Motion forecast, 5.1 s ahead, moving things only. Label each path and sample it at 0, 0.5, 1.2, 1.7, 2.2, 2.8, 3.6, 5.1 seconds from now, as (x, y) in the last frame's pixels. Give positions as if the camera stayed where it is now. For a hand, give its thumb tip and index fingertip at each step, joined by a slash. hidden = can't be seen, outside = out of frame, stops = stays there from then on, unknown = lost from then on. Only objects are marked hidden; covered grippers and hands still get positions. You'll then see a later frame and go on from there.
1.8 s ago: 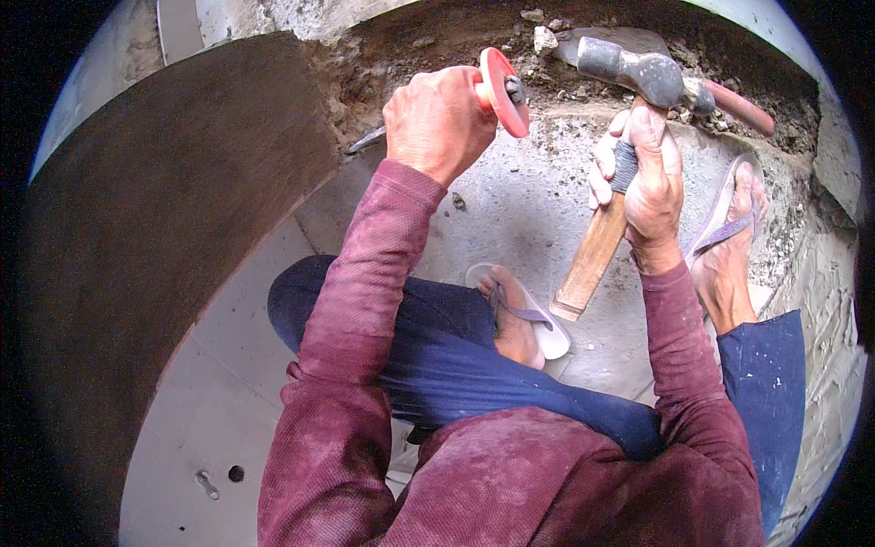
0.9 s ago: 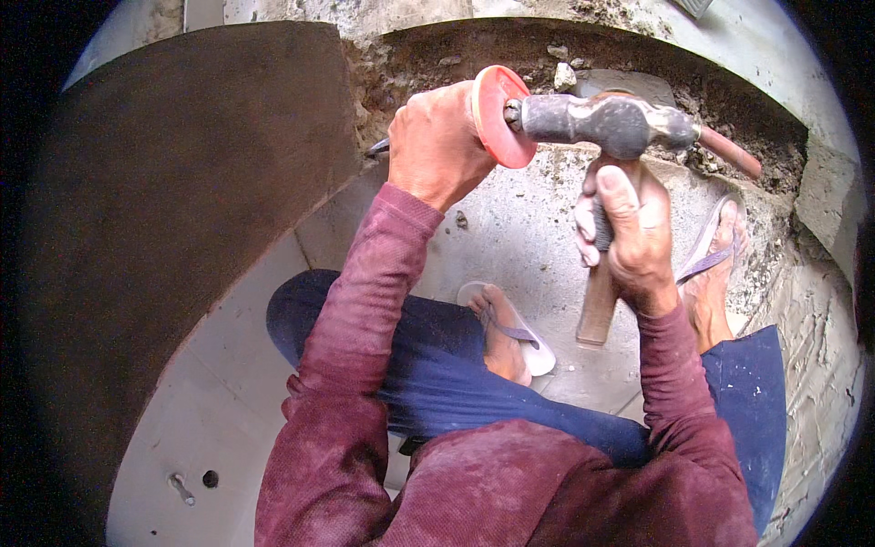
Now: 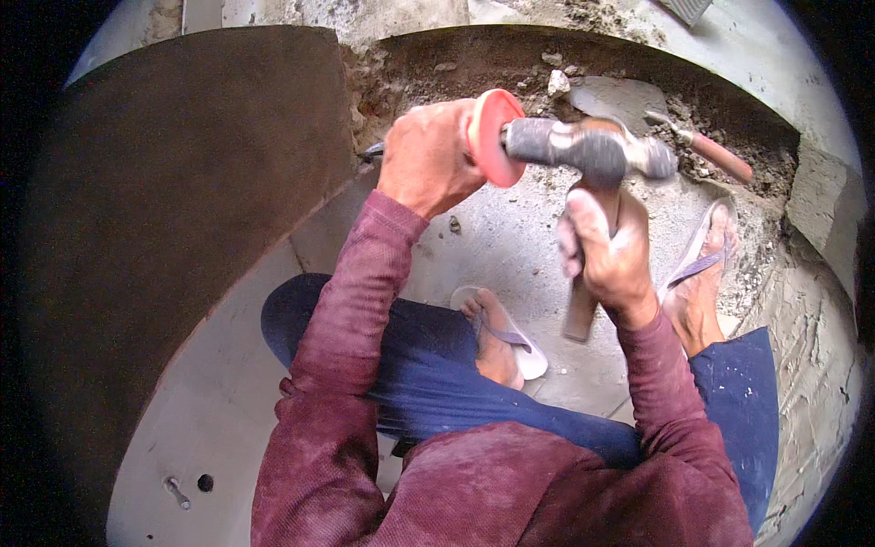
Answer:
chisel with orange grip and guard: (479, 139) (565, 220) (543, 219) (554, 75) (497, 41) (483, 44) (456, 92) (441, 73)
ball-peen hammer with wooden handle: (593, 219) (716, 244) (585, 108) (689, 127) (670, 126) (640, 151) (652, 168) (654, 110)
left hand: (503, 153)/(488, 121) (544, 244)/(544, 226) (532, 232)/(531, 212) (568, 66)/(551, 57) (500, 32)/(495, 22) (478, 39)/(470, 34) (475, 72)/(453, 73) (458, 57)/(439, 55)
right hand: (588, 202)/(579, 216) (798, 92)/(794, 68) (526, 37)/(531, 26) (725, 54)/(674, 45) (696, 42)/(642, 49) (695, 79)/(622, 78) (699, 75)/(629, 105) (685, 25)/(618, 45)

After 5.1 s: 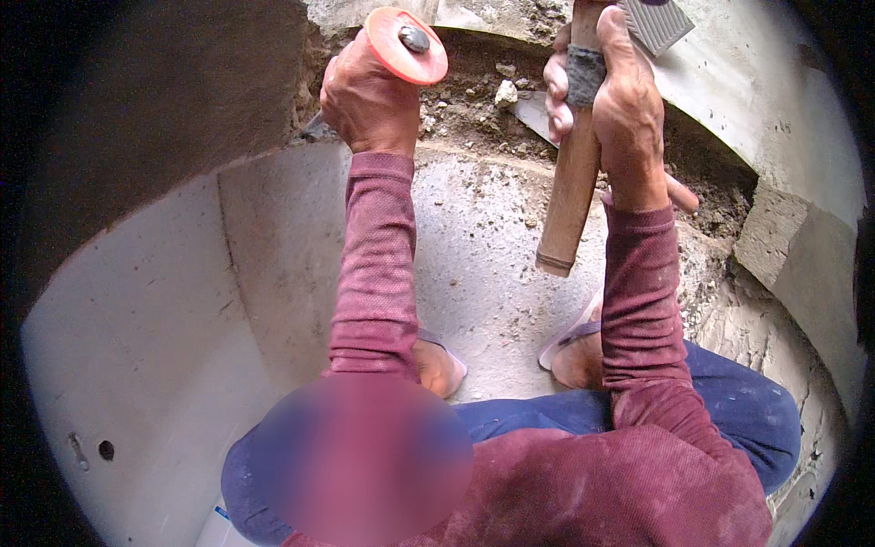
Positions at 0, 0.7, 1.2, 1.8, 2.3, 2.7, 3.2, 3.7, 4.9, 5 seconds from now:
chisel with orange grip and guard: (391, 57) (386, 55) (390, 56) (411, 58) (393, 56) (381, 58) (375, 65) (370, 61) (346, 87) (356, 82)
ball-peen hammer with wooden handle: (584, 98) (522, 112) (577, 107) (566, 120) (558, 126) (551, 122) (571, 116) (567, 112) (510, 125) (527, 116)
left hand: (410, 45)/(394, 41) (406, 44)/(389, 42) (406, 45)/(387, 47) (429, 43)/(404, 42) (414, 44)/(394, 40) (402, 46)/(383, 37) (401, 48)/(380, 38) (395, 40)/(375, 32) (387, 66)/(365, 54) (387, 69)/(366, 60)
right hand: (621, 15)/(557, 39) (504, 53)/(499, 105) (616, 45)/(555, 64) (571, 54)/(547, 89) (570, 58)/(541, 92) (556, 54)/(531, 92) (595, 38)/(543, 70) (579, 74)/(537, 88) (479, 92)/(487, 119) (502, 81)/(497, 114)

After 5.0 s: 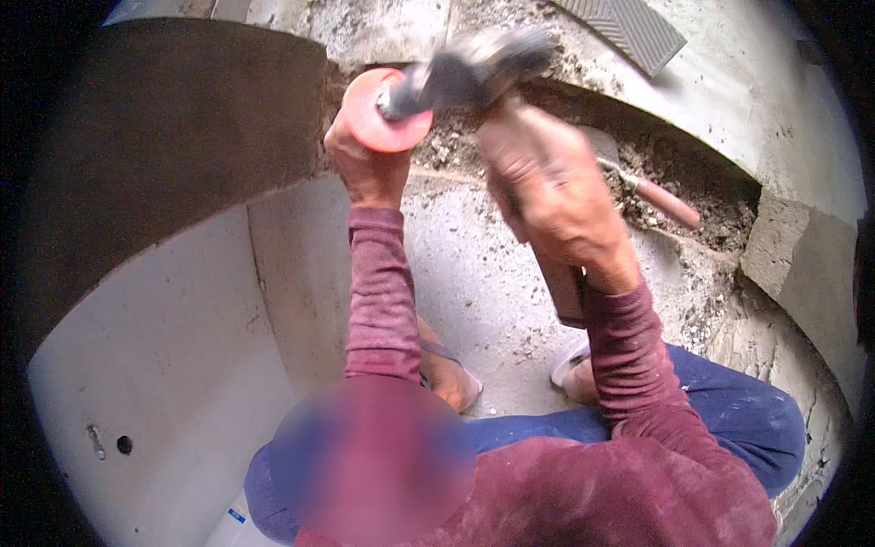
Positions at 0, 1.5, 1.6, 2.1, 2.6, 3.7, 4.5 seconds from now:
chisel with orange grip and guard: (373, 118) (403, 97) (401, 103) (405, 100) (408, 113) (433, 138) (417, 112)
ball-peen hammer with wooden handle: (520, 153) (550, 149) (535, 157) (590, 155) (535, 178) (581, 174) (637, 189)
left hand: (401, 105)/(382, 97) (421, 90)/(399, 81) (423, 92)/(401, 83) (419, 91)/(397, 86) (424, 98)/(406, 95) (453, 130)/(447, 114) (438, 100)/(424, 97)
right hand: (495, 126)/(496, 151) (542, 94)/(528, 139) (519, 102)/(516, 150) (597, 105)/(552, 138) (520, 123)/(517, 158) (560, 122)/(560, 157) (706, 173)/(624, 137)

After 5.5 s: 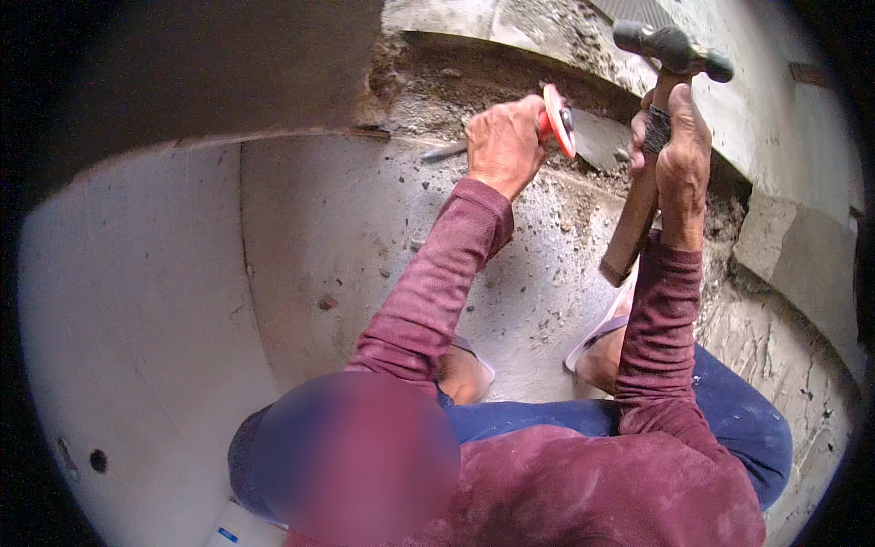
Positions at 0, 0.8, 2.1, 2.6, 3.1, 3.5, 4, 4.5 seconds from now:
chisel with orange grip and guard: (536, 127) (363, 219) (343, 218) (405, 224) (373, 208) (374, 205) stops
ball-peen hammer with wooden handle: (655, 139) (561, 149) hidden (545, 256) (477, 298) (450, 314) (434, 303) (382, 315)
left hand: (541, 131)/(537, 121) (376, 234)/(365, 213) (352, 210)/(354, 195) (395, 236)/(395, 217) (377, 202)/(385, 201) (376, 186)/(393, 185) (372, 180)/(382, 191) (379, 177)/(380, 188)
right hand: (671, 87)/(642, 110) (546, 160)/(570, 136) (526, 302)/(530, 271) (540, 277)/(554, 256) (477, 325)/(493, 294) (440, 336)/(436, 315) (423, 331)/(403, 311) (399, 335)/(382, 313)

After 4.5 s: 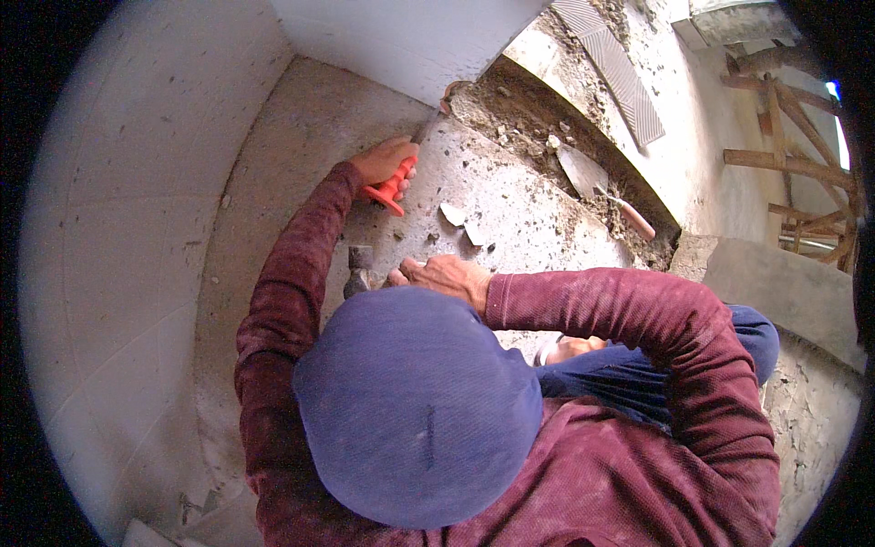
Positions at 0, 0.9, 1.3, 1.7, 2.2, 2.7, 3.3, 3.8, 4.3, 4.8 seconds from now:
chisel with orange grip and guard: (402, 168) (403, 171) (407, 173) (409, 172) (403, 173) (429, 151) (434, 173) (428, 170) (438, 146) (426, 170)
ball-peen hammer with wooden handle: (396, 276) (391, 264) (390, 256) (381, 254) (395, 282) (407, 250) (497, 275) (490, 273) (464, 251) (499, 273)
left hand: (418, 149)/(410, 161) (420, 150)/(412, 165) (421, 150)/(413, 164) (422, 149)/(415, 163) (419, 151)/(412, 166) (443, 139)/(439, 154) (438, 147)/(439, 162) (430, 141)/(435, 160) (442, 118)/(447, 137) (427, 144)/(431, 161)
right hand: (413, 300)/(395, 274) (405, 285)/(386, 254) (406, 294)/(383, 249) (398, 283)/(378, 246) (417, 293)/(389, 260) (431, 278)/(409, 241) (504, 295)/(505, 270) (482, 292)/(463, 264) (478, 277)/(473, 246) (505, 292)/(504, 266)

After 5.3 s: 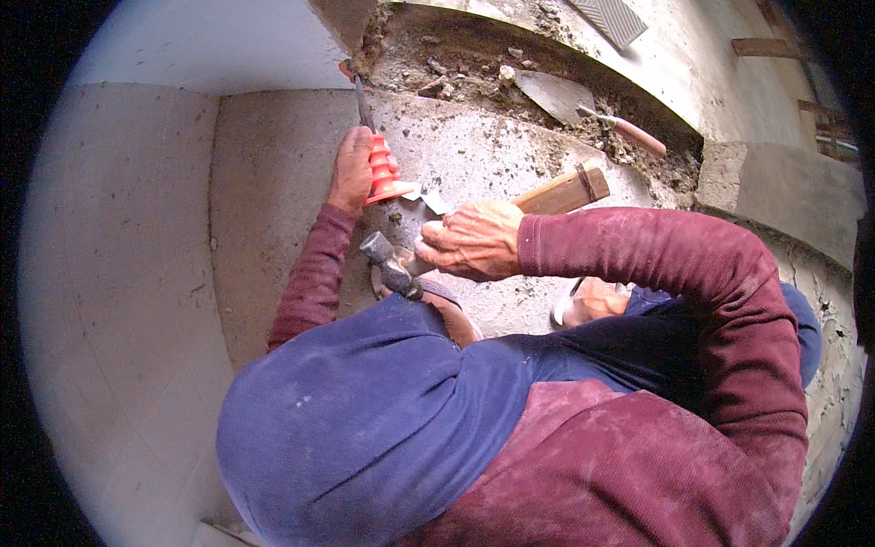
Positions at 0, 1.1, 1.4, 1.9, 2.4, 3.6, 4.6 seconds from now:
chisel with orange grip and guard: (379, 152) (389, 141) (389, 133) (369, 153) (356, 162) (346, 160) (354, 158)
ball-peen hammer with wooden handle: (458, 239) (489, 206) (486, 198) (517, 240) (461, 246) (360, 271) (356, 263)
left hand: (365, 127)/(381, 138) (365, 119)/(389, 128) (361, 107)/(388, 115) (354, 133)/(378, 138) (369, 141)/(358, 153) (366, 138)/(345, 137) (365, 133)/(355, 134)
right hand: (448, 261)/(429, 241) (497, 233)/(481, 211) (488, 228)/(481, 207) (520, 263)/(513, 234) (467, 265)/(464, 236) (371, 291)/(327, 279) (371, 285)/(327, 267)

